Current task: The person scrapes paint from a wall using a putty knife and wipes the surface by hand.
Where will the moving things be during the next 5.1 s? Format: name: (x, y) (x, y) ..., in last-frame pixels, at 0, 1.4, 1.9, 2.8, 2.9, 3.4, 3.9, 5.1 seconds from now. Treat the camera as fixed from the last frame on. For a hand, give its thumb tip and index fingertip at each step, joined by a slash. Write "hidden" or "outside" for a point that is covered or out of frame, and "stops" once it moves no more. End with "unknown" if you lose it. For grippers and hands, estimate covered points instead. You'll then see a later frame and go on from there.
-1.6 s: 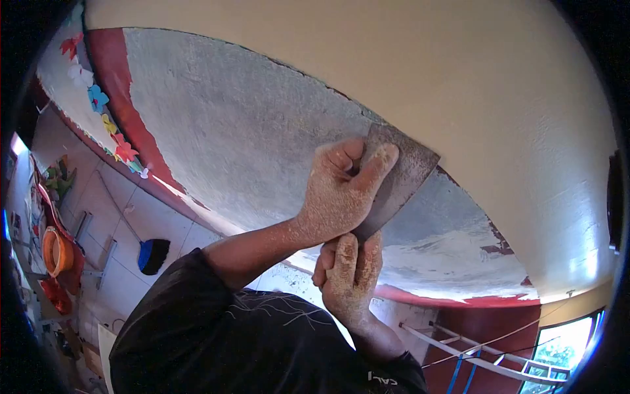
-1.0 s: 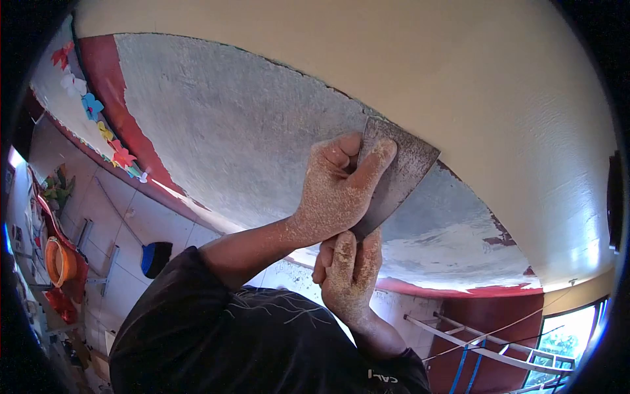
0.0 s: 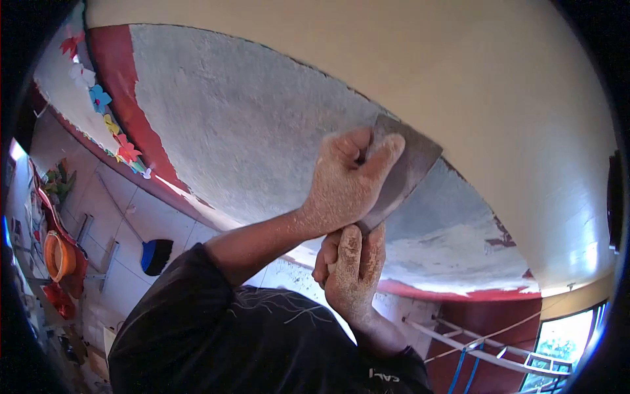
metal putty knife: (396, 181) (352, 257) (339, 279) (353, 294) (357, 298) (365, 321) (368, 313) (323, 340)
left hand: (393, 142)/(374, 167) (362, 146)/(366, 133) (367, 117)/(396, 117) (447, 142)/(448, 137) (446, 162)/(442, 155) (404, 140)/(413, 135) (405, 161)/(421, 169) (265, 343)/(269, 339)
right hand: (353, 229)/(344, 222) (331, 275)/(332, 271) (335, 297)/(339, 299) (350, 308)/(352, 309) (353, 310)/(355, 312) (361, 330)/(362, 332) (365, 324)/(366, 324) (321, 354)/(324, 349)

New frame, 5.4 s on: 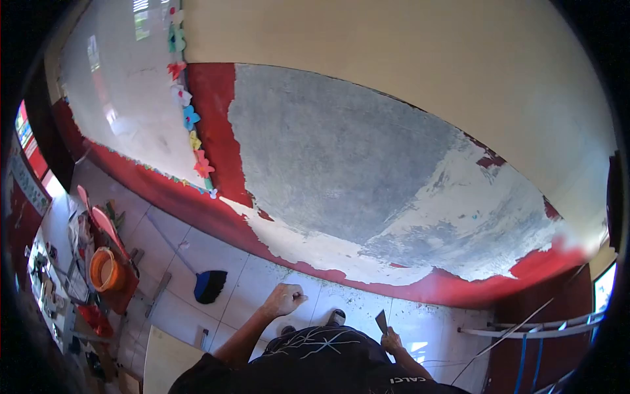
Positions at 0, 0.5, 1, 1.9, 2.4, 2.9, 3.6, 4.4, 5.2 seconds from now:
metal putty knife: (383, 324) (367, 271) (429, 186) (441, 142) (442, 140) (443, 140) (441, 140) (438, 139) (434, 136)
left hand: (305, 299)/(300, 297) (342, 275)/(340, 269) (428, 172)/(430, 176) (440, 124)/(446, 138) (441, 124)/(447, 139) (442, 124)/(447, 141) (440, 124)/(445, 140) (434, 121)/(440, 137) (429, 117)/(436, 132)
right hand: (385, 337)/(389, 331) (366, 286)/(368, 277) (431, 201)/(426, 191) (434, 181)/(445, 157) (432, 183)/(446, 157) (434, 175)/(447, 157) (431, 181)/(447, 157) (426, 179)/(445, 155) (421, 180)/(440, 158)

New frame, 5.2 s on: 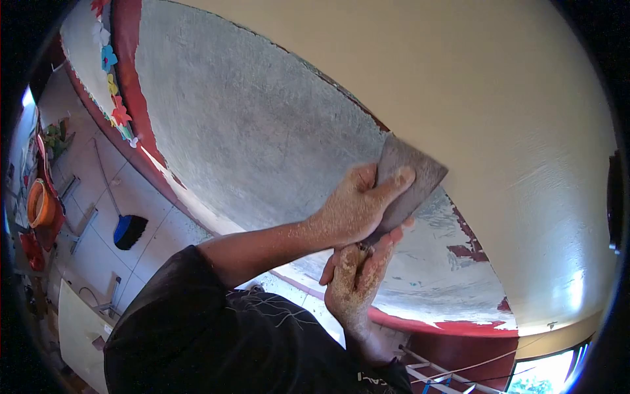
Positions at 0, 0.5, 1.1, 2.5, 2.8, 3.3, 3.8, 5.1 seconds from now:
metal putty knife: (401, 197) (397, 193) (398, 194) (393, 195) (391, 191) (387, 189) (392, 192) (383, 179)
left hand: (408, 164)/(408, 193) (406, 166)/(406, 190) (407, 171)/(407, 197) (400, 160)/(401, 188) (399, 160)/(400, 190) (397, 153)/(396, 185) (400, 160)/(398, 191) (391, 153)/(392, 180)
right hand: (341, 258)/(394, 230) (339, 253)/(390, 227) (342, 254)/(395, 228) (337, 252)/(395, 225) (338, 249)/(396, 226) (329, 246)/(384, 219) (329, 249)/(388, 223) (323, 244)/(377, 217)

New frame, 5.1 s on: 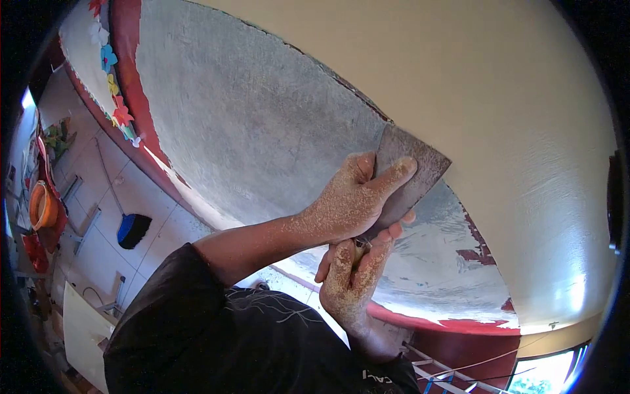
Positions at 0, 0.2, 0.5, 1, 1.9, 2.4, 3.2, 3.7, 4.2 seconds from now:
metal putty knife: (400, 187) (399, 191) (397, 189) (394, 188) (390, 173) (387, 168) (376, 162) (367, 162) (350, 161)
left hand: (409, 163)/(409, 189) (412, 159)/(411, 187) (410, 154)/(409, 189) (406, 156)/(402, 185) (398, 143)/(399, 173) (395, 141)/(396, 173) (384, 126)/(388, 165) (381, 130)/(374, 175) (371, 132)/(361, 166)
right hand: (337, 251)/(392, 225) (342, 249)/(398, 227) (344, 245)/(400, 228) (331, 247)/(393, 224) (324, 245)/(384, 214) (330, 238)/(389, 208) (315, 239)/(370, 209) (302, 231)/(336, 197) (283, 216)/(334, 189)

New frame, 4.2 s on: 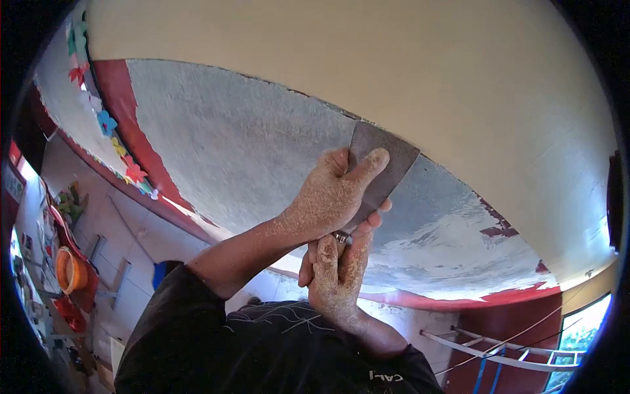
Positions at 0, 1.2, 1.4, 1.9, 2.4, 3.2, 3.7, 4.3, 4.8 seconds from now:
metal putty knife: (371, 182) (358, 186) (357, 178) (352, 172) (344, 168) (335, 159) (322, 276) (345, 175) (346, 162)
left hand: (384, 155)/(381, 184) (369, 154)/(369, 184) (369, 151)/(368, 184) (360, 144)/(360, 175) (353, 138)/(355, 169) (337, 129)/(341, 164) (322, 275)/(324, 267) (355, 171)/(363, 106) (350, 174)/(355, 120)
right hand: (325, 242)/(362, 208) (316, 243)/(357, 210) (311, 239)/(354, 204) (307, 236)/(339, 205) (304, 235)/(346, 203) (294, 232)/(331, 198) (310, 295)/(316, 283) (328, 199)/(325, 203) (319, 191)/(328, 180)

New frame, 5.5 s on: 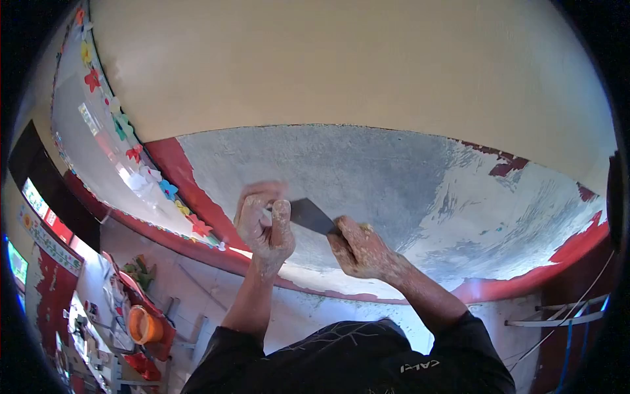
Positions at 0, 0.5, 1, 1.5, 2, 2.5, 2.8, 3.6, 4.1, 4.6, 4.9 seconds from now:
metal putty knife: (317, 220) (387, 281) (441, 317) (435, 322) (434, 317) (434, 324) (437, 302) (371, 195) (330, 152) (289, 167) (307, 151)
left hand: (288, 200)/(279, 198) (312, 145)/(308, 126) (315, 136)/(322, 126) (298, 134)/(291, 126) (375, 312)/(370, 309) (421, 334)/(412, 339) (411, 303)/(413, 316) (242, 271)/(237, 260) (191, 196)/(182, 188) (194, 184)/(187, 174) (196, 197)/(190, 186)
right hand: (333, 240)/(337, 232) (403, 297)/(405, 289) (451, 328)/(453, 323) (445, 333)/(448, 324) (446, 328)/(444, 319) (448, 333)/(443, 330) (460, 316)/(456, 304) (364, 244)/(382, 215) (310, 200)/(327, 175) (258, 196)/(286, 182) (281, 169)/(311, 162)

